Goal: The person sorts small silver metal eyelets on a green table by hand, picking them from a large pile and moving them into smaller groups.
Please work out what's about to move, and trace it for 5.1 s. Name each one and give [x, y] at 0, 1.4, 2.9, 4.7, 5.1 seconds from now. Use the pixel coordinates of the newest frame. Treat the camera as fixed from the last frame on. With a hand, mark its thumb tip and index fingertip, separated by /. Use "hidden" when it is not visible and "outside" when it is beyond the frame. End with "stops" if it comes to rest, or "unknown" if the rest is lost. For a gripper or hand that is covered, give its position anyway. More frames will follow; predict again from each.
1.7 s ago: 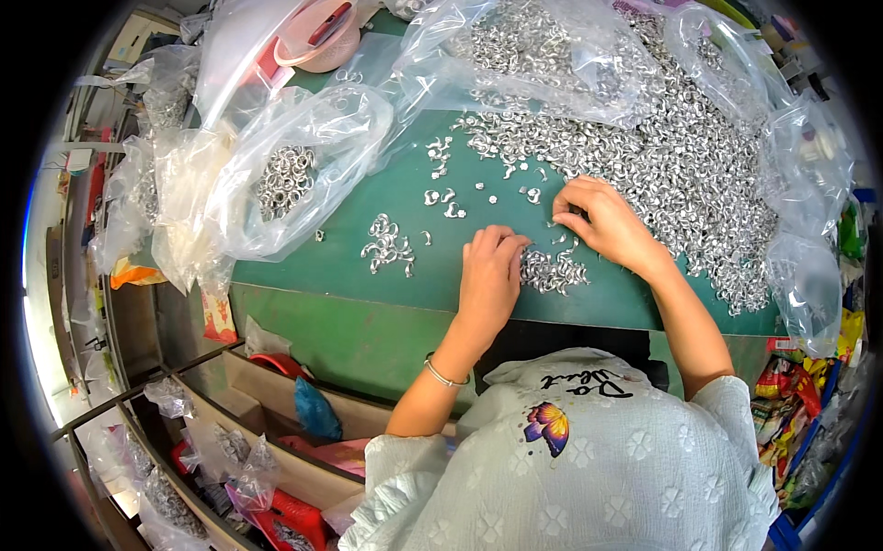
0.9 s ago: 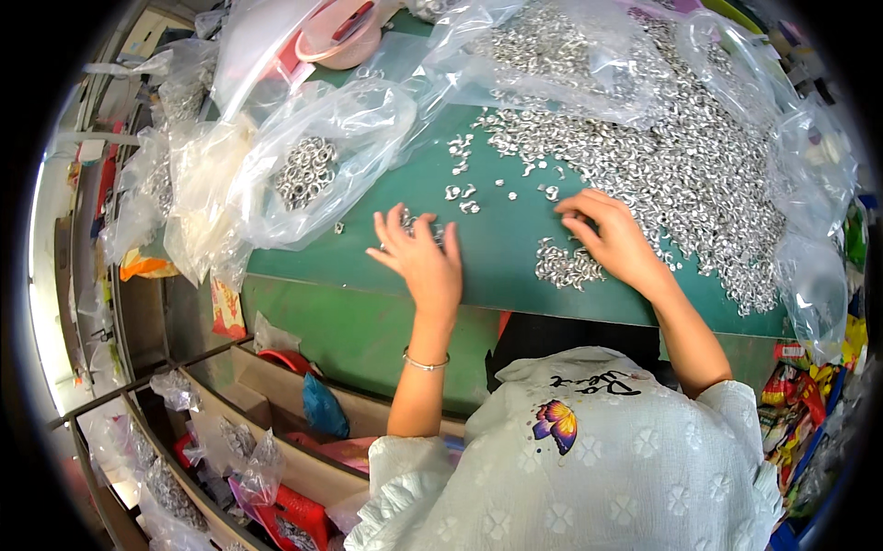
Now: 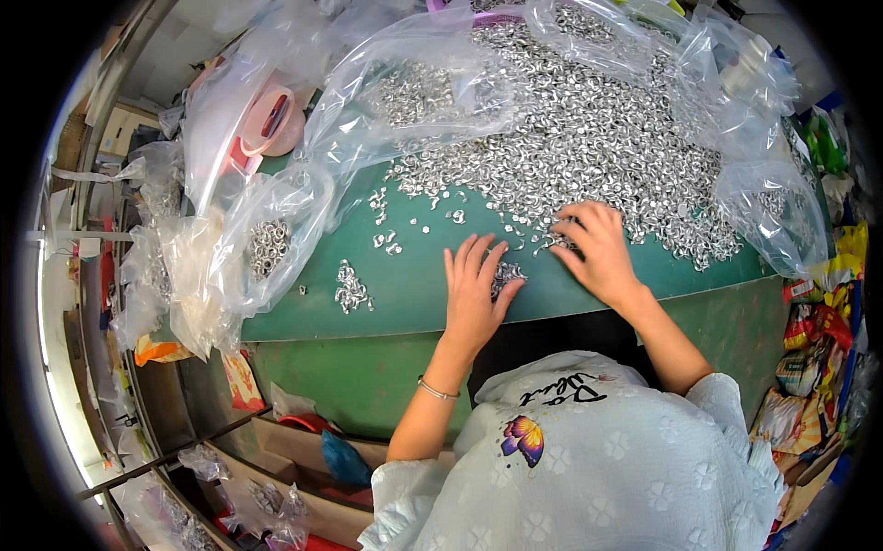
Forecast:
heap of silver eyelets: [504, 278] [484, 266] stops
left hand: [517, 278]/[507, 248] [510, 286]/[507, 274] [543, 284]/[544, 264] [556, 287]/[562, 267] [535, 244]/[532, 230]
right hand: [554, 252]/[554, 235] [534, 259]/[535, 252] [569, 256]/[574, 248] [559, 232]/[551, 225] [577, 246]/[577, 237]

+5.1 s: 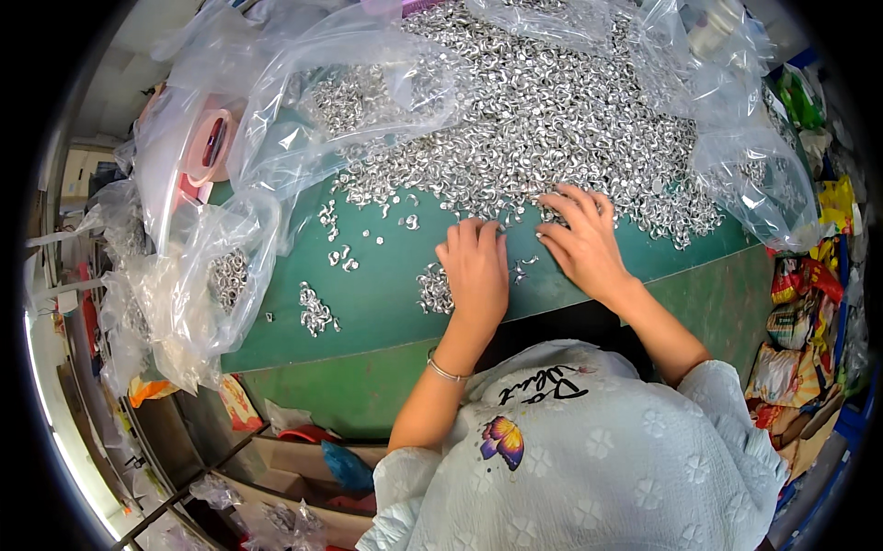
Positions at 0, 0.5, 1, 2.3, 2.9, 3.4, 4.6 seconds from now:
left hand: [500, 239]/[494, 225] [495, 232]/[491, 217] [511, 258]/[510, 244] [494, 249]/[494, 242] [472, 240]/[467, 225] [507, 266]/[504, 256] [393, 283]/[382, 270]
right hand: [545, 237]/[544, 227] [563, 222]/[559, 213] [535, 228]/[528, 218] [539, 246]/[536, 240] [533, 232]/[525, 220] [520, 232]/[524, 225] [537, 225]/[535, 219]

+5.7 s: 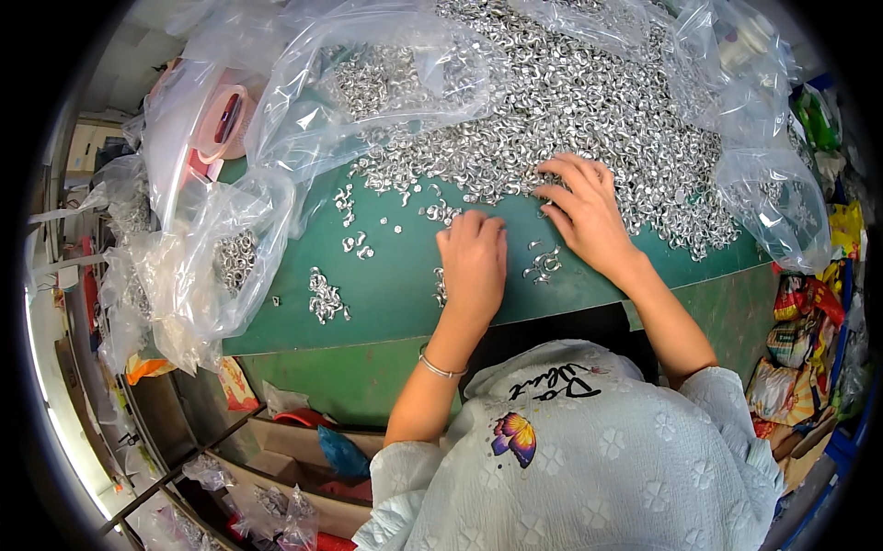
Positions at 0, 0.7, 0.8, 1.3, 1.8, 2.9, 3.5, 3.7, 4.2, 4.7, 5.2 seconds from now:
left hand: [501, 234]/[501, 221] [423, 248]/[423, 239] [420, 253]/[418, 243] [450, 241]/[446, 227] [466, 237]/[460, 222] [535, 262]/[535, 253] [447, 216]/[443, 203] [441, 217]/[436, 202] [478, 224]/[473, 203] [448, 229]/[442, 214] [437, 224]/[430, 206]
right hand: [543, 213]/[537, 198] [468, 230]/[449, 202] [484, 226]/[466, 201] [482, 212]/[481, 203] [510, 226]/[505, 217] [515, 194]/[511, 187] [480, 197]/[475, 183] [518, 192]/[509, 184] [523, 209]/[515, 190] [516, 198]/[514, 188] [496, 194]/[496, 185]

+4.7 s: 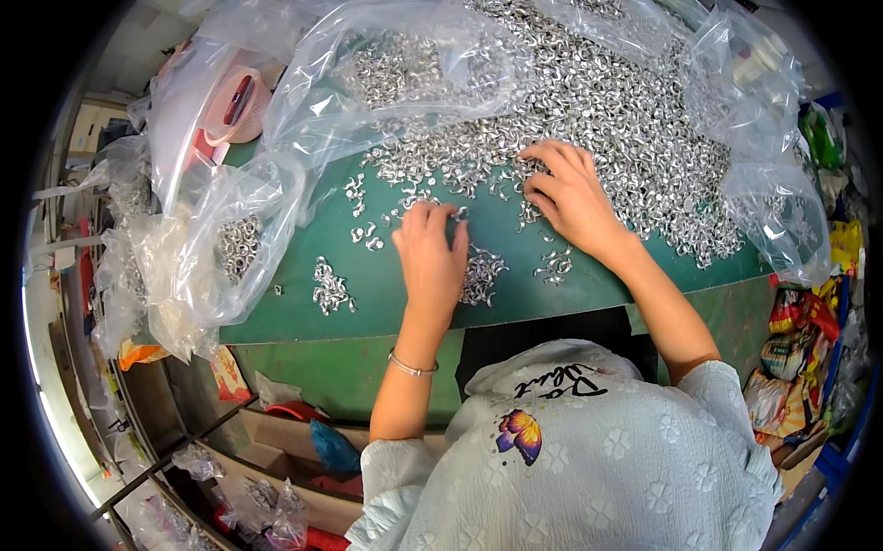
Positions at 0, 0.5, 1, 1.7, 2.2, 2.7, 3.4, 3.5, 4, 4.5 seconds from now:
left hand: [459, 225]/[454, 210] [448, 220]/[443, 201] [458, 198]/[452, 186] [458, 220]/[453, 212] [459, 223]/[453, 209] [462, 228]/[459, 217] [482, 262]/[475, 246] [499, 270]/[493, 251] [509, 268]/[505, 247] [524, 267]/[531, 238]
right hand: [529, 198]/[527, 188] [509, 193]/[509, 184] [481, 201]/[471, 182] [495, 208]/[496, 196] [478, 206]/[477, 195] [485, 222]/[482, 208] [484, 236]/[471, 221] [490, 237]/[477, 224] [544, 249]/[528, 240] [560, 222]/[557, 212]

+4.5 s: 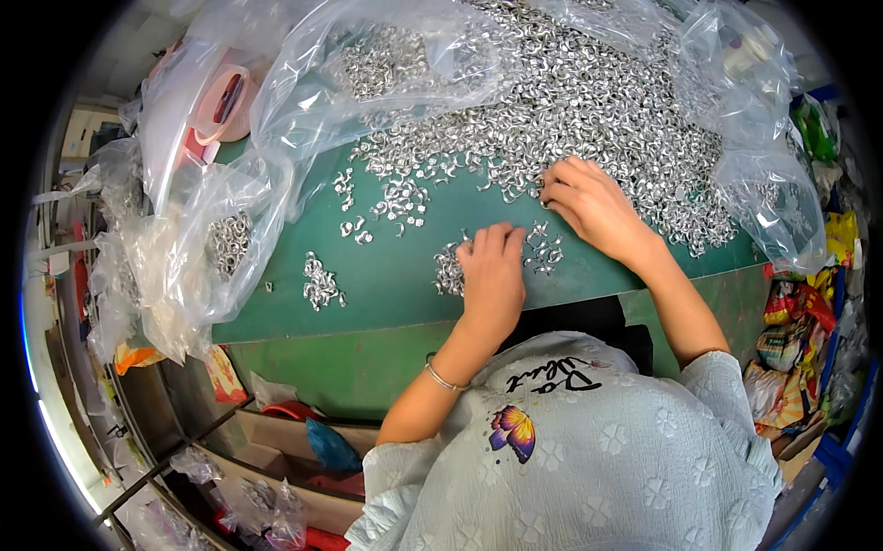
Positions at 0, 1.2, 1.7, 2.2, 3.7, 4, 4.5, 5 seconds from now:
left hand: [514, 258]/[521, 229] [443, 229]/[443, 213] [434, 209]/[427, 194] [433, 211]/[432, 200] [424, 226]/[426, 217] [417, 232]/[419, 222] [405, 253]/[408, 238] [412, 253]/[412, 239]
right hand: [550, 212]/[546, 202] [471, 176]/[468, 164] [457, 189]/[452, 179] [468, 180]/[462, 166] [537, 198]/[531, 188] [553, 212]/[547, 201] [549, 244]/[543, 235] [544, 238]/[546, 232]

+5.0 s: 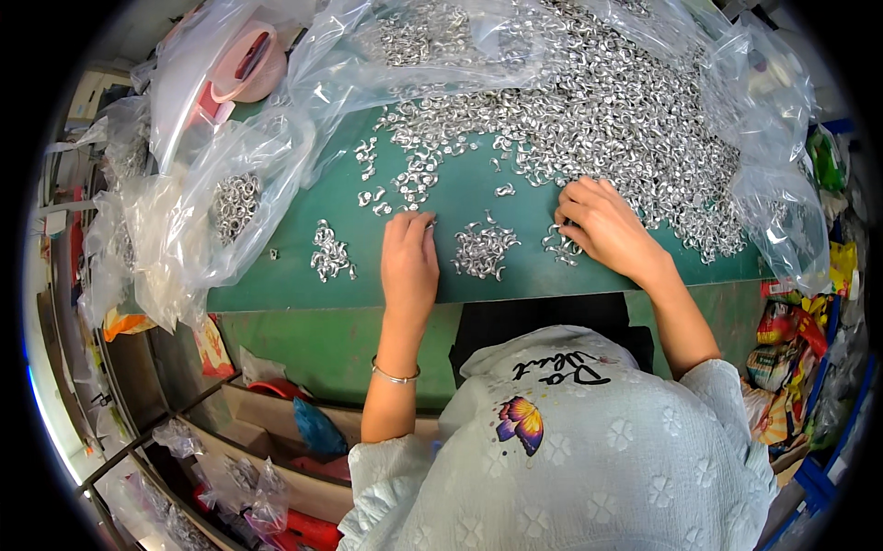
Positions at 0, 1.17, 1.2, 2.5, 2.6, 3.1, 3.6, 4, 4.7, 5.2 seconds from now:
heap of silver eyelets: [483, 248] [483, 248] [483, 248] [483, 248] [483, 248] [517, 231] [510, 247] [509, 248] [515, 308] hidden
sparse cluster of silver eyelets: [561, 245] [561, 245] [561, 245] [561, 245] [561, 245] [532, 231] hidden hidden hidden hidden
left hand: [430, 230]/[432, 216] [445, 234]/[432, 217] [438, 237]/[426, 222] [333, 239]/[293, 241] [340, 239]/[301, 235] [500, 229]/[486, 203] [474, 308]/[492, 302] [496, 266]/[554, 275] [520, 282]/[549, 289] [549, 294]/[564, 304]
right hand: [565, 229]/[567, 223] [468, 202]/[463, 197] [471, 201]/[466, 195] [589, 227]/[582, 211] [589, 228]/[581, 214] [538, 244]/[526, 210] [512, 238]/[498, 211] [498, 265]/[478, 232] [542, 336]/[518, 331] [544, 347]/[533, 340]

